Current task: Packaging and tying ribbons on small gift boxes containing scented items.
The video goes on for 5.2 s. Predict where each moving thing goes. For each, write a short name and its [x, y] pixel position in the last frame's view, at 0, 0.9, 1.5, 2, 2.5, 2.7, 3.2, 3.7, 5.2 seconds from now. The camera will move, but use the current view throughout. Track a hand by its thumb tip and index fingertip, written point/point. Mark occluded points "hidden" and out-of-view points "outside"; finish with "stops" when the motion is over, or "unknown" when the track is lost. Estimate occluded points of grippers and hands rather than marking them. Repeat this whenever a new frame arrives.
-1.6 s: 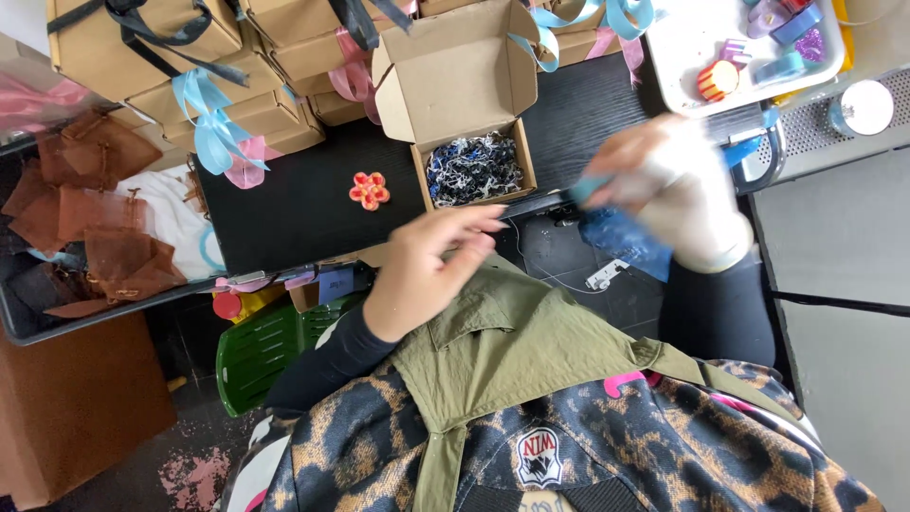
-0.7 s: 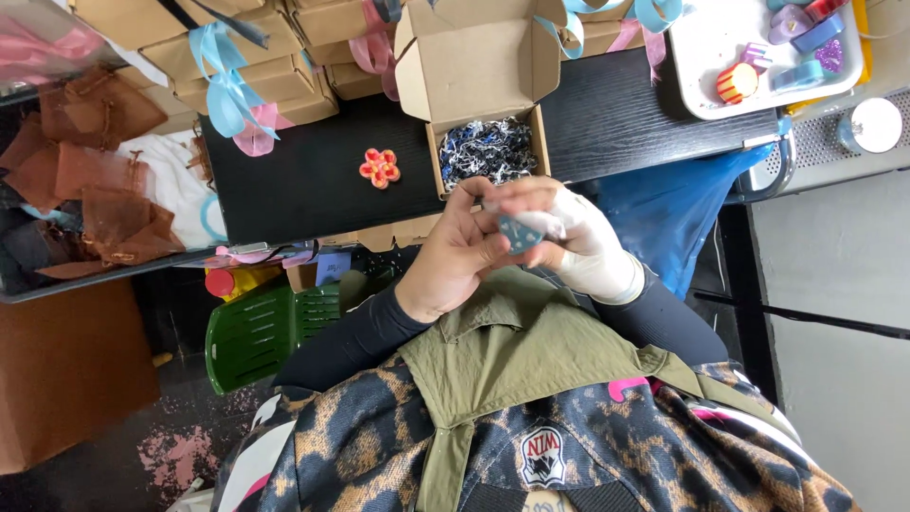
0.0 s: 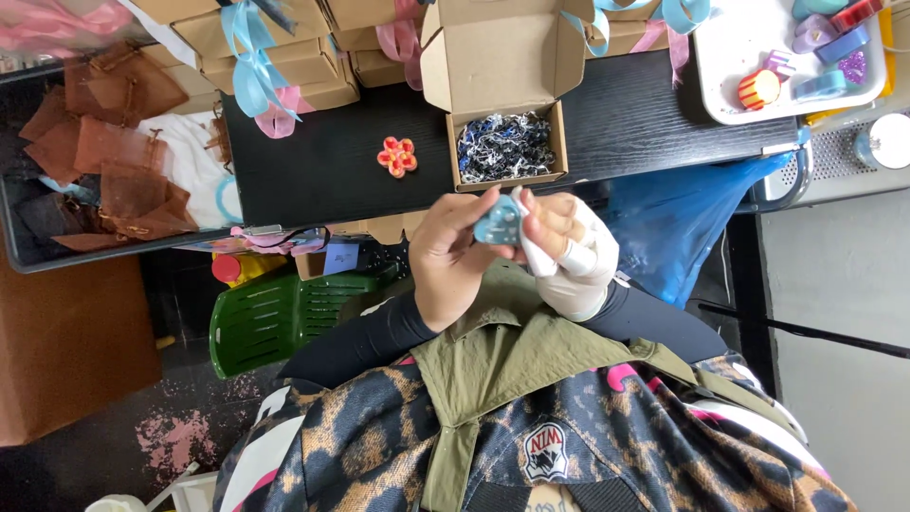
blue heart candle with white dots: [499, 223] [533, 246] [352, 174] [362, 165] stops
blue heart candle: [820, 85] [820, 85] [820, 84] [820, 83] [648, 162] [552, 215] [529, 218] [513, 236] [520, 245]
white tissue: [536, 247] [552, 244] [850, 91] [824, 103] [711, 173] [589, 218] [589, 179] [551, 231] [545, 241]
left hand: [511, 246]/[494, 194] [534, 269]/[547, 222] [358, 186]/[339, 160] [367, 180]/[345, 158] [492, 227]/[484, 169] [546, 261]/[545, 182] [515, 238]/[535, 196] [522, 270]/[505, 174] [532, 276]/[540, 218]
right hand: [520, 244]/[526, 227] [565, 257]/[531, 258] [824, 71]/[854, 63] [799, 88]/[825, 81] [656, 167]/[678, 146] [544, 229]/[563, 188] [579, 201]/[572, 165] [529, 242]/[535, 234] [544, 263]/[533, 259]

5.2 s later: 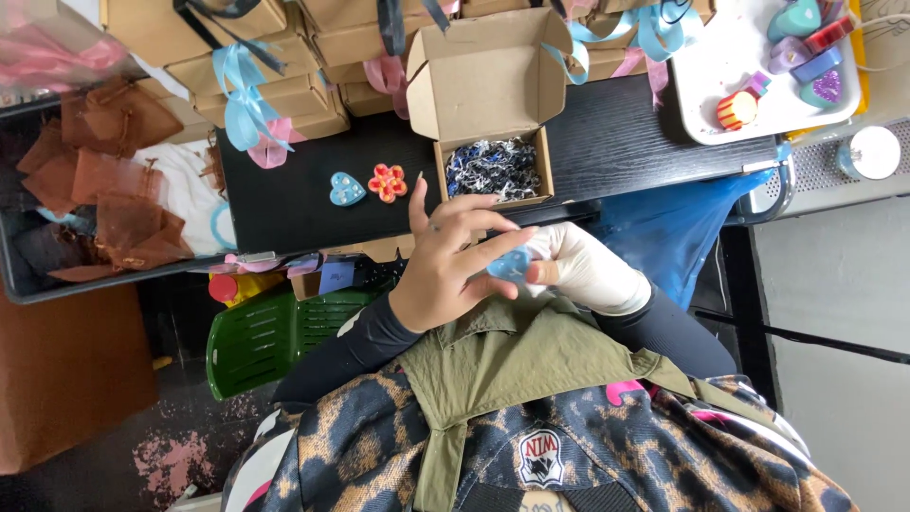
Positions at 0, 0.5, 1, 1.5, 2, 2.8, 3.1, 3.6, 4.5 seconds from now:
blue heart candle: [509, 265] [468, 243] [461, 245] [481, 243] [483, 240] [475, 241] [410, 204] [318, 210] [340, 196]
white tissue: [537, 256] [605, 200] [676, 140] [752, 77] [814, 25] [801, 45] [811, 47] [811, 47] hidden
teal square candle: hidden hidden hidden [726, 75] [731, 58] stops
left hand: [524, 294]/[530, 236] [495, 273]/[474, 209] [486, 271]/[470, 209] [500, 269]/[494, 207] [502, 266]/[495, 205] [496, 265]/[487, 205] [430, 216]/[406, 173] [329, 221]/[300, 190] [241, 165]/[212, 148]
right hand: [536, 279]/[526, 274] outside unknown

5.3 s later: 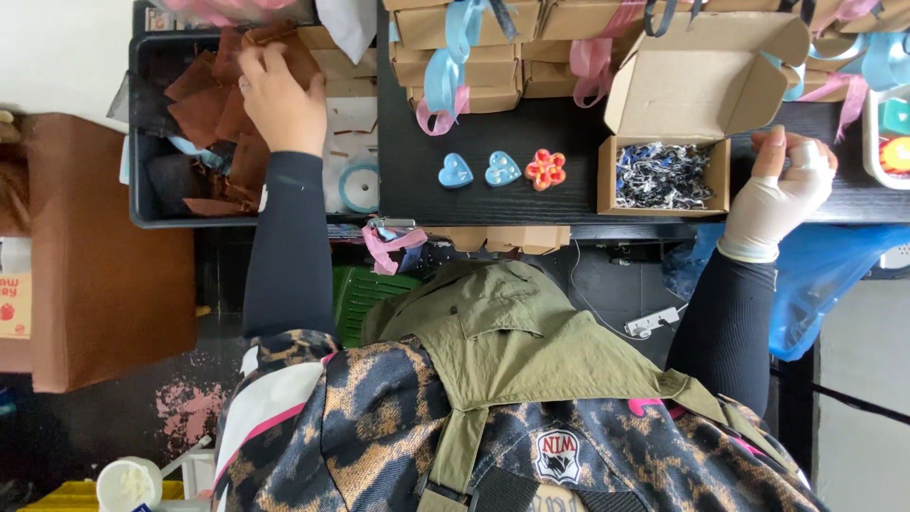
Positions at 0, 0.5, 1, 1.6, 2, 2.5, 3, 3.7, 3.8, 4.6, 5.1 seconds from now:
black organza pouch: hidden hidden hidden hidden hidden [142, 97] [262, 86] [523, 152] [535, 167] [575, 219] [584, 235]
brown organza pouch: hidden hidden hidden hidden hidden hidden [298, 188] [499, 257] [514, 263] [530, 281] [533, 285]
left hand: [311, 74]/[282, 49] [306, 62]/[284, 36] [263, 50]/[258, 63] [291, 69]/[243, 45] [265, 70]/[252, 59] [172, 102]/[153, 103] [255, 126]/[227, 101] [495, 182]/[490, 194] [512, 189]/[509, 203] [548, 215]/[528, 241] [555, 219]/[531, 240]
right hand: [774, 143]/[759, 148] [784, 139]/[764, 151] [785, 140]/[768, 147] [779, 143]/[763, 152] [785, 138]/[767, 146] [782, 140]/[767, 142] [773, 144]/[760, 148] [645, 214]/[646, 218] [594, 225]/[598, 231] [569, 232]/[596, 243] [587, 250]/[584, 263]

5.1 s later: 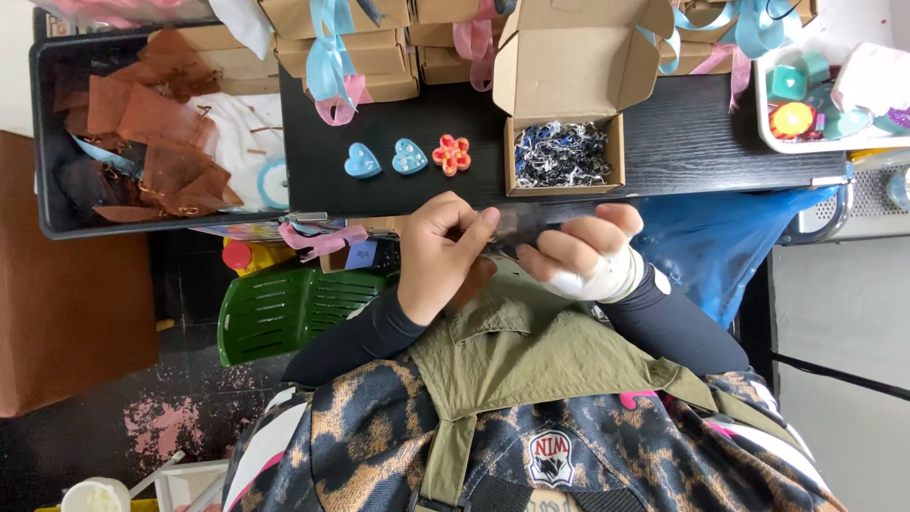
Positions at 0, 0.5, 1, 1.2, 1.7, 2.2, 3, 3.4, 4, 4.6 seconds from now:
red and yellow flower candle: [451, 154] [451, 154] [451, 154] [451, 154] [439, 149] [489, 224] [515, 259] [510, 252] [515, 276] [503, 278]
black organza pouch: [520, 228] [495, 291] [500, 267] [489, 268] [413, 233] [438, 238] [495, 255] [507, 252] [516, 266] [505, 270]
brown organza pouch: [475, 282] [436, 323] [454, 315] [450, 320] hidden hidden hidden hidden [477, 303] [467, 299]
left hand: [490, 214]/[469, 236] [488, 332]/[533, 238] [516, 300]/[523, 257] [507, 305]/[502, 280] [426, 225]/[405, 221] [448, 232]/[431, 225] [527, 279]/[509, 238] [531, 279]/[517, 230] [510, 246]/[522, 250] [462, 204]/[489, 219]
right hand: [526, 241]/[522, 255] [513, 302]/[520, 268] [516, 291]/[549, 276] [516, 289]/[531, 252] [448, 165]/[441, 118] [487, 260]/[493, 174] [521, 307]/[529, 242] [526, 260]/[531, 268] [540, 281]/[562, 259] [564, 324]/[606, 313]

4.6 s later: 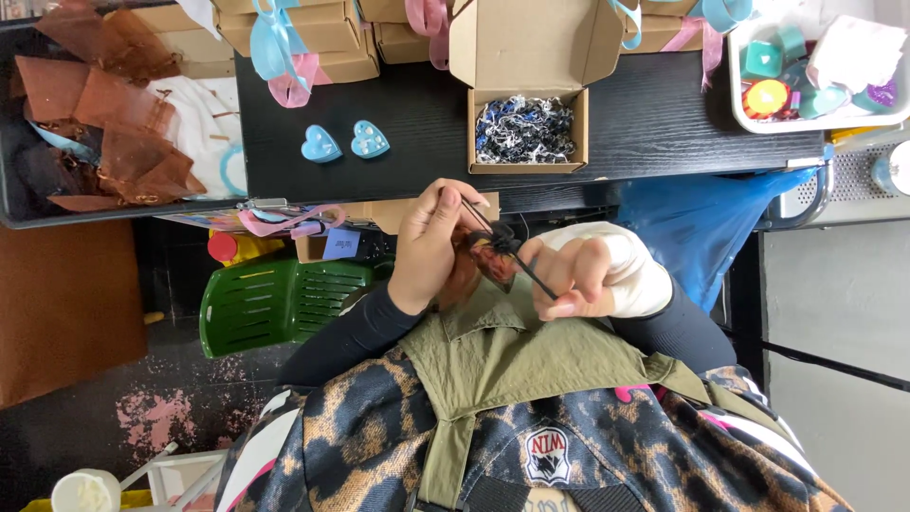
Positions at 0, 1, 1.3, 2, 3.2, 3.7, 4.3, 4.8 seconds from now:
blue heart candle with white dots: [368, 139] [368, 139] [368, 139] [368, 139] [502, 232] [517, 240] [565, 222] [580, 256]
red and yellow flower candle: [492, 260] [559, 127] [543, 145] [556, 147] stops
black organza pouch: [495, 253] [563, 116] [549, 135] [562, 139] stops
brown organza pouch: [458, 284] [476, 268] [469, 274] [468, 277] hidden [440, 214] [514, 190] [519, 241]
left hand: [450, 187]/[479, 202] [499, 220]/[491, 179] [489, 222]/[489, 197] [486, 222]/[490, 205] [511, 261]/[506, 205] [461, 184]/[442, 159] [479, 192]/[452, 144] [502, 223]/[500, 213]
right hand: [556, 307]/[598, 294] [562, 118]/[580, 77] [548, 124]/[562, 94] [564, 133]/[578, 103] [543, 233]/[498, 183] [531, 277]/[509, 219] [568, 263]/[562, 198] [585, 295]/[571, 245]

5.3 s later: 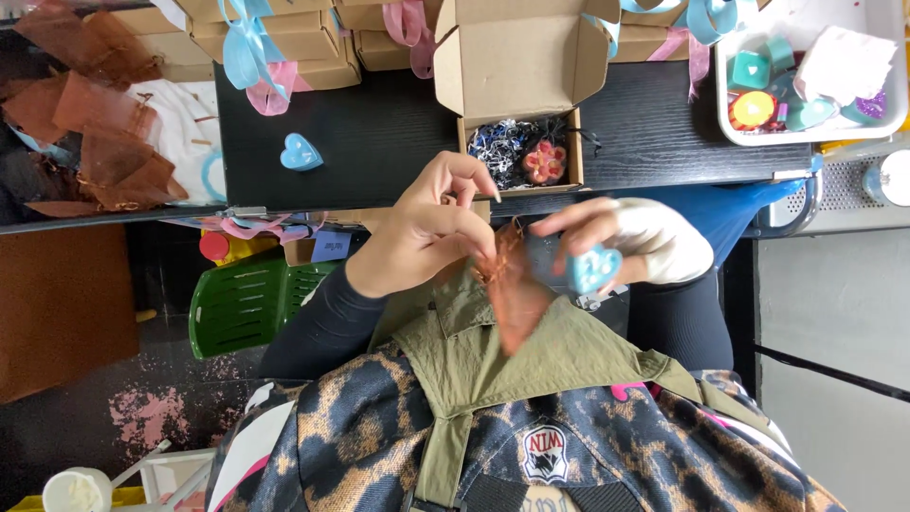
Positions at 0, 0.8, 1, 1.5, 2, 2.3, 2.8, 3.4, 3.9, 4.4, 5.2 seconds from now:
blue heart candle with white dots: [594, 267] [540, 298] [536, 296] [525, 250] [492, 231] [487, 234] [483, 269] [467, 263] [462, 252] [501, 209] [534, 149]
brown organza pouch: [512, 292] [495, 272] [493, 266] [493, 237] [486, 234] [487, 231] [496, 255] [474, 256] [472, 247] [497, 195] [540, 141]
left hand: [489, 252]/[485, 251] [492, 274]/[498, 210] [507, 325]/[530, 221] [501, 259]/[497, 215] [509, 257]/[493, 211] [509, 269]/[483, 204] [496, 253]/[514, 254] [447, 206]/[499, 204] [419, 185]/[452, 200] [441, 189]/[461, 183] [511, 183]/[519, 168]
right hand: [602, 286]/[574, 256] [548, 309]/[516, 289] [552, 307]/[513, 285] [522, 287]/[532, 216] [498, 270]/[506, 232] [512, 268]/[507, 251] [512, 283]/[530, 262] [512, 269]/[506, 247] [530, 282]/[539, 227] [513, 218]/[529, 180] [542, 160]/[554, 123]

